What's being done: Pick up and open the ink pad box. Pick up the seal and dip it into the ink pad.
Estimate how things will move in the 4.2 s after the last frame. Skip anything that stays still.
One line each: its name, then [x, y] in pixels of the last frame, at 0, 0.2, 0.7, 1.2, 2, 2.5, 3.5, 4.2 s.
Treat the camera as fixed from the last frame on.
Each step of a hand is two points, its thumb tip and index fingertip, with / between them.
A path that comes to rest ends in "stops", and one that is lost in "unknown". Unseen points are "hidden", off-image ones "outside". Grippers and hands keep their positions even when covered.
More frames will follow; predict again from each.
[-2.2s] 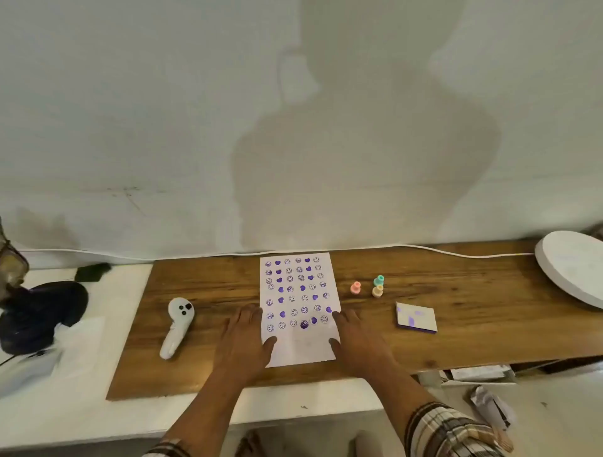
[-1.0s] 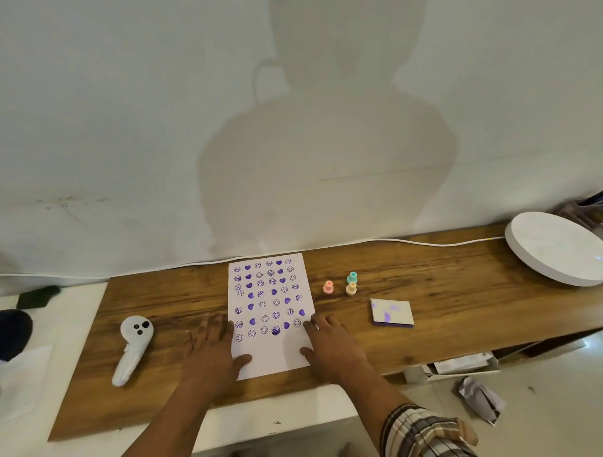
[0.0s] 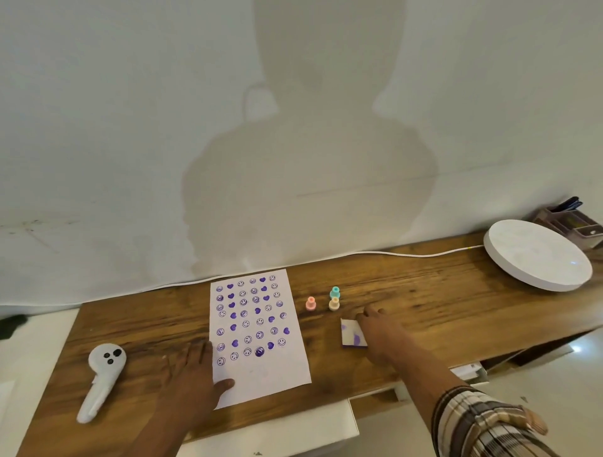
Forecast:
purple ink pad base: [360, 337] [339, 343] [316, 332] [319, 327] [333, 331] [328, 338] stops
white ink-stained ink pad lid: [360, 332] [339, 337] [317, 328] [339, 312] [372, 323] stops
small pink stamp cap: [311, 307] [311, 307] [311, 307] [311, 307] [311, 307] [309, 304] [304, 294] [302, 299]
left hand: [232, 372]/[206, 338] [255, 366]/[237, 332] [316, 349]/[304, 315] [316, 350]/[299, 313] [335, 349]/[315, 320] [306, 338]/[293, 322] [299, 313]/[290, 286] [303, 307]/[297, 290]
right hand: [364, 350]/[356, 317] [341, 355]/[336, 323] [322, 345]/[311, 307] [347, 333]/[345, 301] [364, 331]/[380, 312] [312, 315]/[310, 296] [307, 295]/[310, 290] [312, 302]/[310, 293]

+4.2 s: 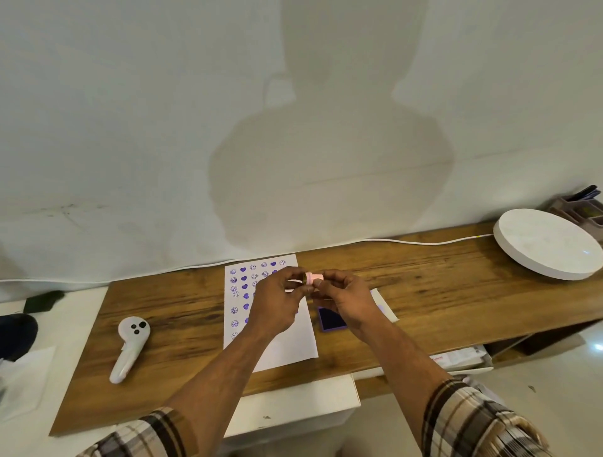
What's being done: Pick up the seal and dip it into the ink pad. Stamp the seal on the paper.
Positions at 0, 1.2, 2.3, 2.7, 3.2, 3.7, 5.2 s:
small pink stamp: [316, 279] [336, 310] [337, 311] [315, 313] [302, 314] [303, 315] [319, 300]
small pink stamp cap: [308, 279] [267, 296] [255, 299] [237, 304] [227, 314] [232, 319] [231, 321]
left hand: [309, 286]/[304, 271] [275, 304]/[268, 297] [263, 306]/[256, 298] [245, 312]/[238, 305] [235, 321]/[229, 313] [234, 329]/[232, 316] [235, 330]/[233, 318]
right hand: [317, 282]/[316, 274] [336, 314]/[334, 302] [334, 312]/[334, 302] [310, 316]/[311, 310] [308, 323]/[299, 307] [309, 327]/[298, 305] [318, 304]/[318, 297]

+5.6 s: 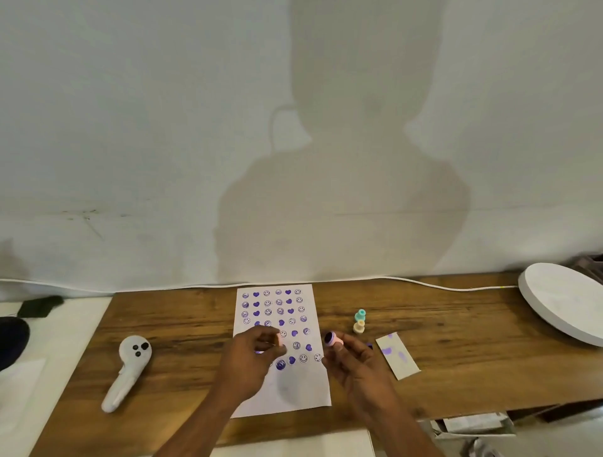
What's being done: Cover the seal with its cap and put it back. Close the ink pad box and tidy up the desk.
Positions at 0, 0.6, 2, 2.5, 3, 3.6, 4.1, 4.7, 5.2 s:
white ink-stained ink pad lid: [398, 355] [398, 355] [398, 355] [398, 355] [398, 355] [397, 351] [398, 353] [352, 356] [354, 358]
small pink stamp: [334, 340] [337, 336] [367, 352] [364, 354] [379, 325] stops
small pink stamp cap: [279, 340] [324, 335] [364, 357] [362, 358] [377, 329] stops
left hand: [284, 352]/[279, 335] [328, 345]/[326, 331] [315, 358]/[304, 331] [308, 363]/[299, 339] [297, 367]/[291, 344] [290, 368]/[284, 347] [290, 373]/[280, 345] [279, 375]/[267, 348] [278, 375]/[266, 348]
right hand: [331, 347]/[329, 337] [333, 343]/[335, 330] [362, 350]/[359, 338] [362, 354]/[360, 341] [380, 337]/[377, 314] [387, 351]/[409, 330] [381, 359]/[403, 336] [350, 369]/[346, 337] [353, 372]/[348, 338]

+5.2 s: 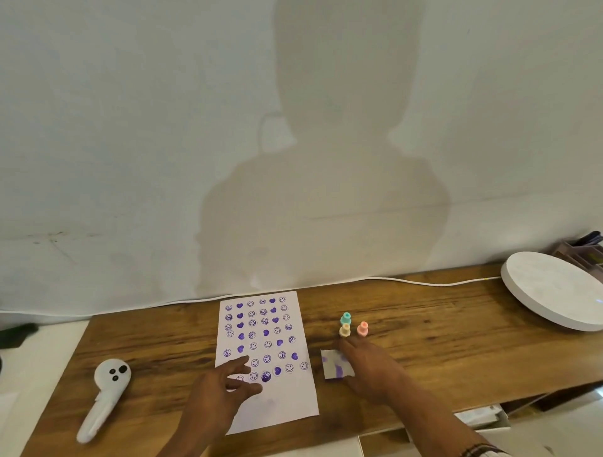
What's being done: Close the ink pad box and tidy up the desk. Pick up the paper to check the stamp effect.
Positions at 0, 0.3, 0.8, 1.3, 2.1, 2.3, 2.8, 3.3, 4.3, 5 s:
white paper with purple stamp marks: [264, 358] [264, 358] [264, 358] [264, 358] [224, 245] [165, 162] [117, 103] [125, 112] [203, 261] [232, 336]
left hand: [261, 387]/[249, 361] [247, 386]/[230, 362] [243, 385]/[225, 366] [231, 376]/[233, 371] [129, 309]/[122, 306] outside/[9, 273] outside outside [62, 339]/[73, 336] [154, 381]/[154, 384]
right hand: [340, 377]/[334, 343] [299, 379]/[299, 345] [278, 382]/[306, 340] [279, 385]/[306, 342] [336, 279]/[335, 268] [362, 243]/[362, 223] [397, 225]/[401, 197] [399, 223]/[406, 196] [332, 297]/[338, 292] [306, 354]/[310, 354]

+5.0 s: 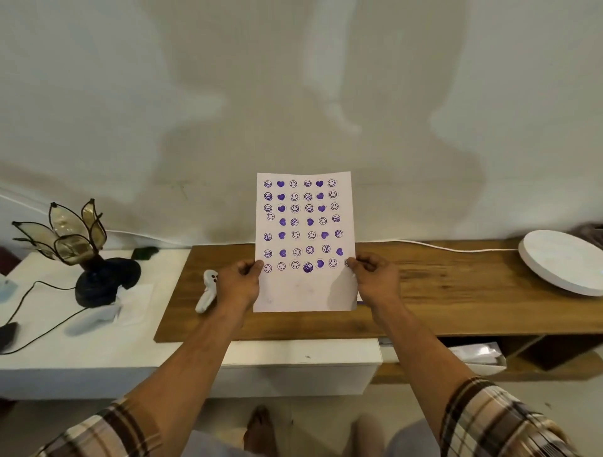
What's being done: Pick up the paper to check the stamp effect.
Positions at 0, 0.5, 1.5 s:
white paper with purple stamp marks: [305, 241] [302, 264] [304, 289]
left hand: [260, 261]/[260, 263] [266, 281]/[265, 282] [275, 302]/[270, 303]
right hand: [349, 260]/[352, 258] [336, 278]/[339, 277] [334, 295]/[339, 297]

